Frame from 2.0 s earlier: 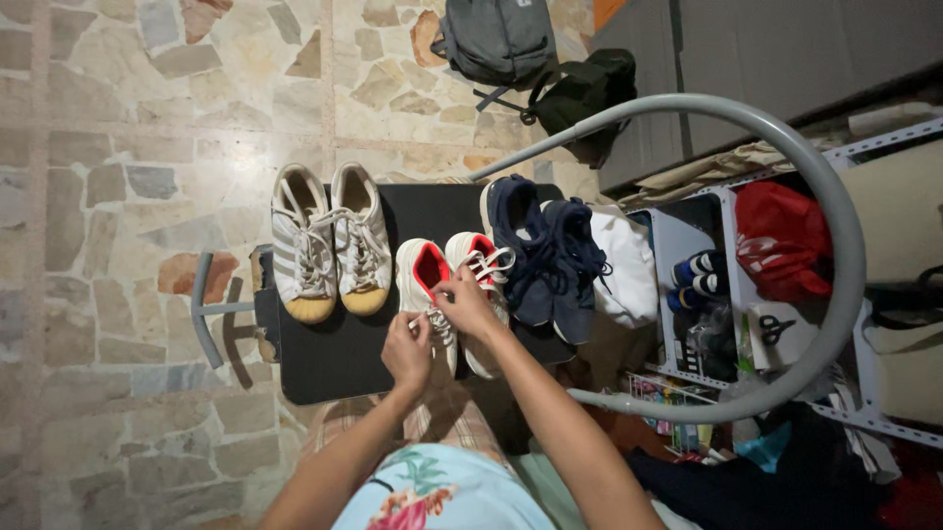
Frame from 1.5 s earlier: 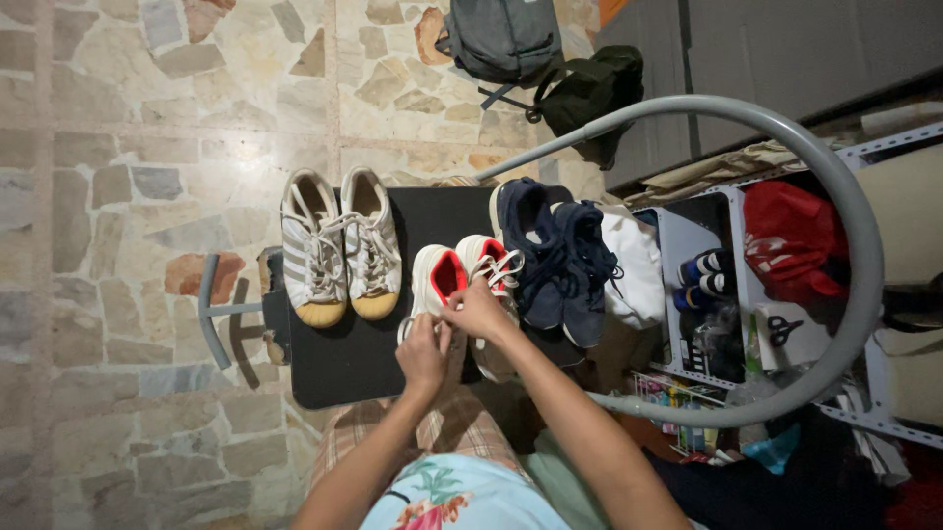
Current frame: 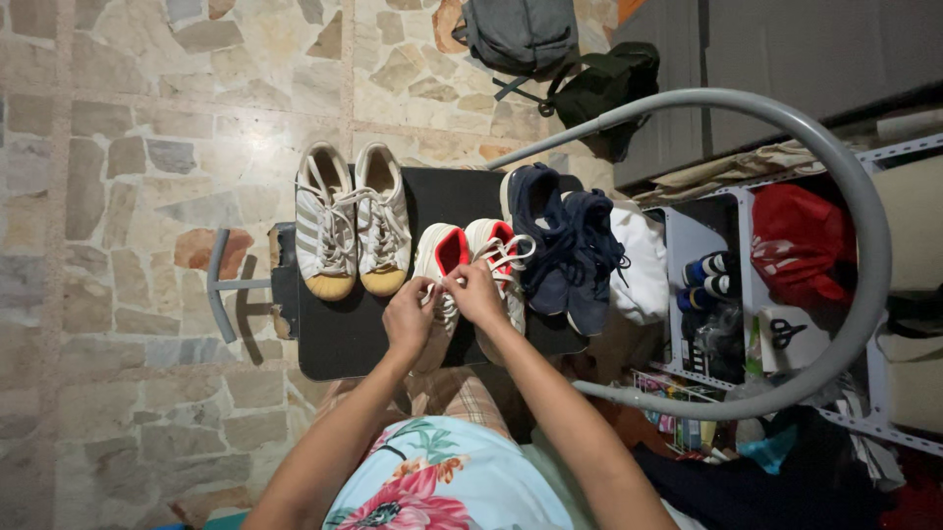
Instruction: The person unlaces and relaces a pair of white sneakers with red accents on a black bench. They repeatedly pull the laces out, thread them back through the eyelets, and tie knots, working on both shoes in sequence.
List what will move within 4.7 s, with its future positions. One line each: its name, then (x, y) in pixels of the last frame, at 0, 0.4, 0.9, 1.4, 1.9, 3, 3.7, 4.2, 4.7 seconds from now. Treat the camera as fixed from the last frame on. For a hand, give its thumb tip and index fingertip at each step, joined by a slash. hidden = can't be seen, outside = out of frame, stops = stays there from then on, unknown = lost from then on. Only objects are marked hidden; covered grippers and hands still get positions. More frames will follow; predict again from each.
white shoelace: (442, 300) (443, 300) (440, 300) (436, 305) (441, 304) (439, 301) (460, 283) (448, 285) (493, 290)
left hand: (440, 288)/(431, 287) (439, 294)/(433, 296) (432, 286)/(426, 289) (429, 290)/(425, 295) (431, 291)/(425, 292) (434, 287)/(427, 288) (444, 309)/(437, 272) (444, 307)/(436, 271) (445, 293)/(447, 272)
right hand: (445, 280)/(452, 281) (445, 283)/(452, 283) (443, 282)/(451, 283) (440, 295)/(443, 281) (450, 282)/(453, 278) (443, 291)/(444, 282) (495, 231)/(485, 230) (465, 254)/(460, 255) (564, 209)/(556, 221)

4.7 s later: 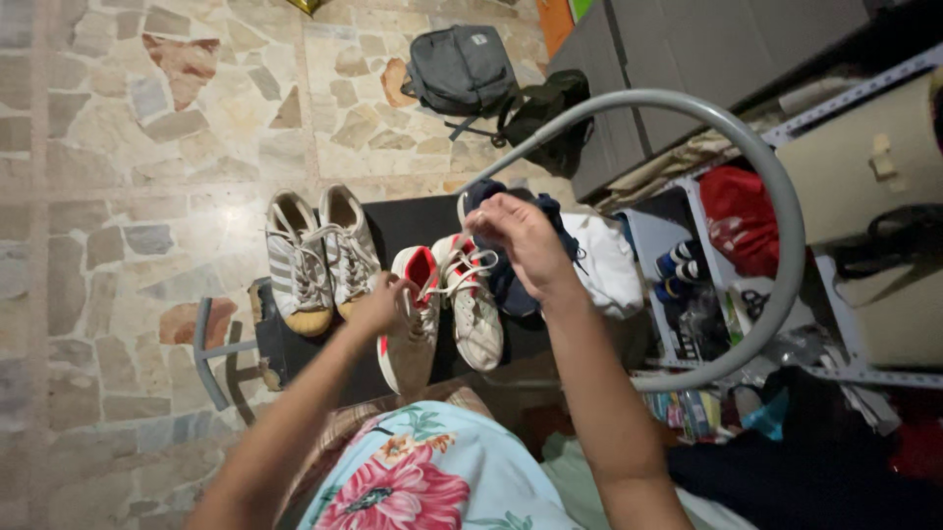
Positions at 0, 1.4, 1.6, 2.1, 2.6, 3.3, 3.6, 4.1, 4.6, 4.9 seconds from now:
white shoelace: (442, 283) (431, 310) (432, 310) (426, 310) (426, 312) (424, 312) (424, 313) (424, 315) (422, 321) (421, 327)
right hand: (490, 203)/(485, 214) (447, 303)/(450, 303) (445, 300)/(447, 301) (434, 298)/(437, 297) (433, 301)/(437, 301) (432, 306)/(428, 308) (435, 304)/(436, 303) (436, 307)/(433, 301) (430, 305)/(428, 306) (432, 307)/(430, 309)

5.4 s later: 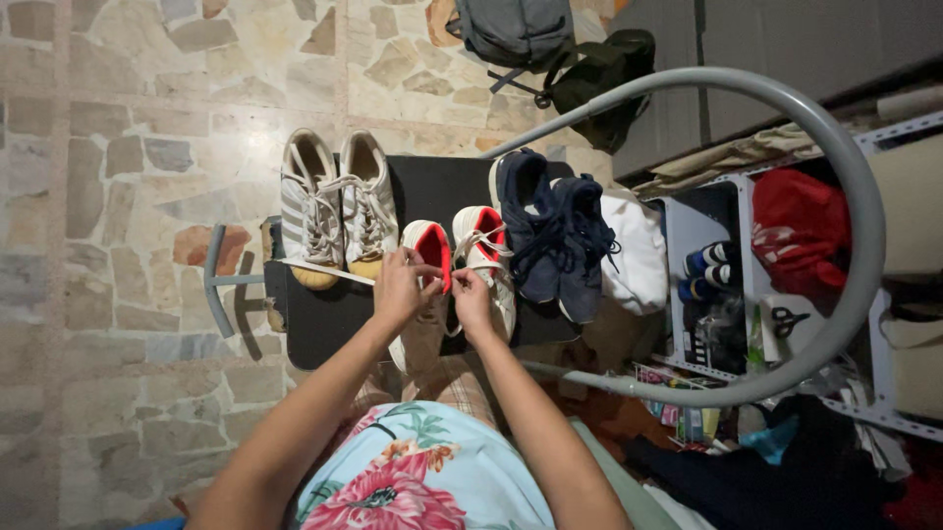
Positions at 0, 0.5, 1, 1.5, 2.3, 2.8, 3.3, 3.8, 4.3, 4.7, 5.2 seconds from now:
white sneaker with red lining: (421, 294) (414, 299) (419, 307) (405, 312) (412, 309) stops
white shoelace: (436, 299) (428, 296) (433, 269) (420, 287) (420, 291) (431, 287) (426, 303) stops
left hand: (438, 285)/(437, 273) (432, 276)/(426, 272) (398, 159)/(404, 163) (427, 256)/(412, 266) (404, 259)/(410, 264) (280, 196)/(301, 201) (388, 277)/(380, 276) (411, 283)/(404, 282) (411, 288)/(404, 287) stops
right hand: (449, 277)/(449, 276) (431, 275)/(441, 257) (434, 286)/(448, 268) (435, 274)/(444, 254) (428, 256)/(433, 256) (524, 235)/(523, 240) (436, 279)/(436, 275) (429, 281)/(429, 276) (430, 285)/(426, 279) (427, 286)/(426, 280) (425, 293)/(434, 293)

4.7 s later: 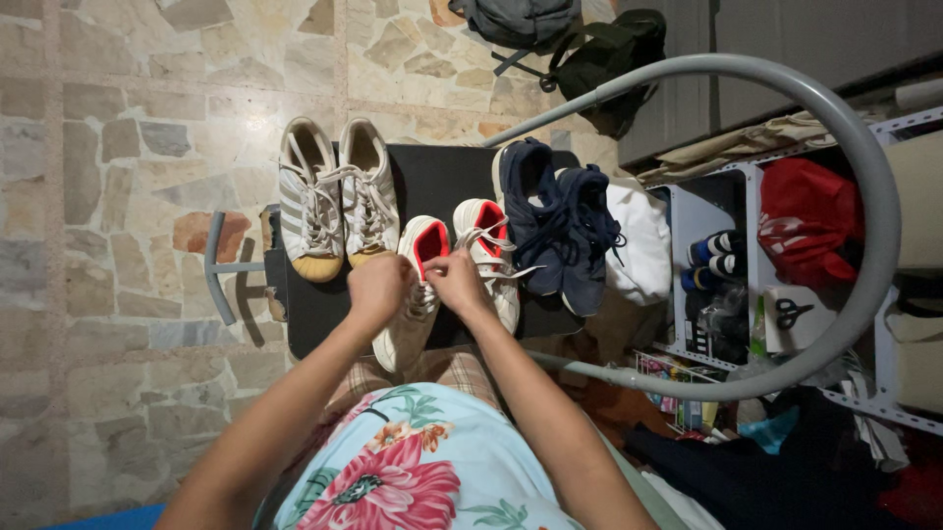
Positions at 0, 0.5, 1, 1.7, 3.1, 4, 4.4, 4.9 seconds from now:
white sneaker with red lining: (411, 294) (413, 294) (416, 286) (413, 284) (420, 284) (430, 278) (438, 274) (438, 278)
white shoelace: (421, 289) (418, 286) (426, 280) (427, 277) (431, 279) (437, 275) (444, 272) (446, 275)
left hand: (409, 274)/(404, 270) (415, 277)/(408, 276) (409, 275)/(402, 275) (408, 271)/(401, 271) (417, 277)/(409, 276) (413, 273)/(411, 272) (431, 270)/(424, 267) (430, 271)/(423, 271)
right hand: (425, 273)/(425, 267) (423, 280)/(432, 280) (419, 283)/(424, 278) (418, 303)/(415, 288) (424, 284)/(432, 277) (429, 281)/(432, 281) (436, 278)/(445, 269) (438, 277)/(448, 274)

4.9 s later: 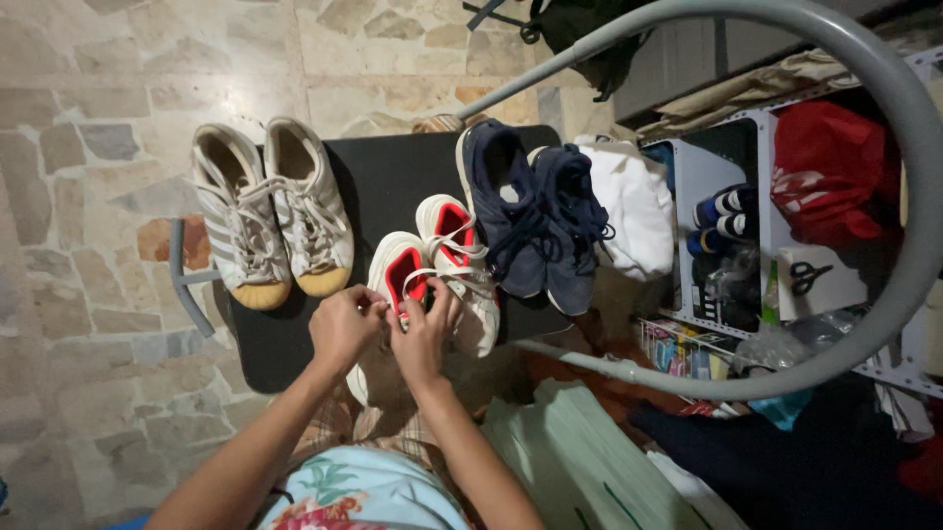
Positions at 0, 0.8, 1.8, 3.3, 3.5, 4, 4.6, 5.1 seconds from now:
white shoelace: (401, 305) (384, 303) (377, 324) (429, 281) (425, 273) (412, 273) (396, 272) (410, 256)
left hand: (382, 301)/(376, 301) (384, 296)/(364, 298) (380, 284)/(356, 246) (421, 259)/(414, 244) (421, 258)/(410, 253) (414, 264)/(410, 263) (360, 197)/(374, 208) (414, 226)/(416, 211)
right hand: (391, 309)/(402, 305) (387, 295)/(385, 285) (452, 228)/(450, 244) (451, 264)/(455, 249) (463, 264)/(467, 250) (434, 227)/(441, 217) (417, 234)/(411, 231) (410, 238)/(418, 235)

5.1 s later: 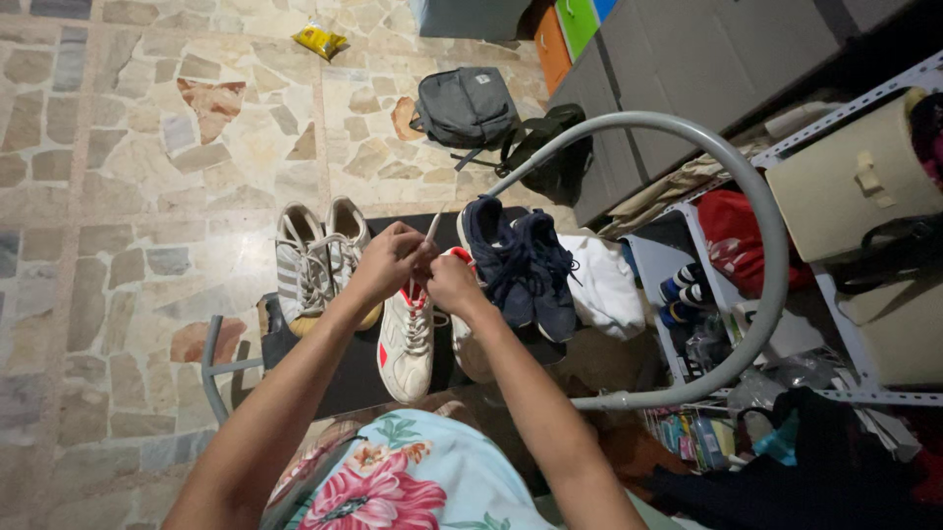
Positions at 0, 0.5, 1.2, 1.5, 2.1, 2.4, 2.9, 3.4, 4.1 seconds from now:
white shoelace: (418, 280) (417, 287) (404, 295) (403, 296) (406, 310) (405, 312) (407, 314) (412, 296) (409, 301)
left hand: (424, 247)/(424, 242) (420, 263)/(412, 273) (395, 286)/(402, 299) (378, 285)/(386, 295) (386, 313)/(383, 293) (399, 310)/(384, 302) (391, 311)/(384, 320) (405, 292)/(407, 292) (407, 299)/(399, 294)
right hand: (417, 272)/(422, 273) (424, 247)/(431, 257) (414, 283)/(401, 260) (417, 292)/(416, 289) (421, 313)/(425, 295) (411, 310)/(418, 308) (428, 312)/(429, 318) (420, 296)/(415, 295) (412, 298)/(409, 297)

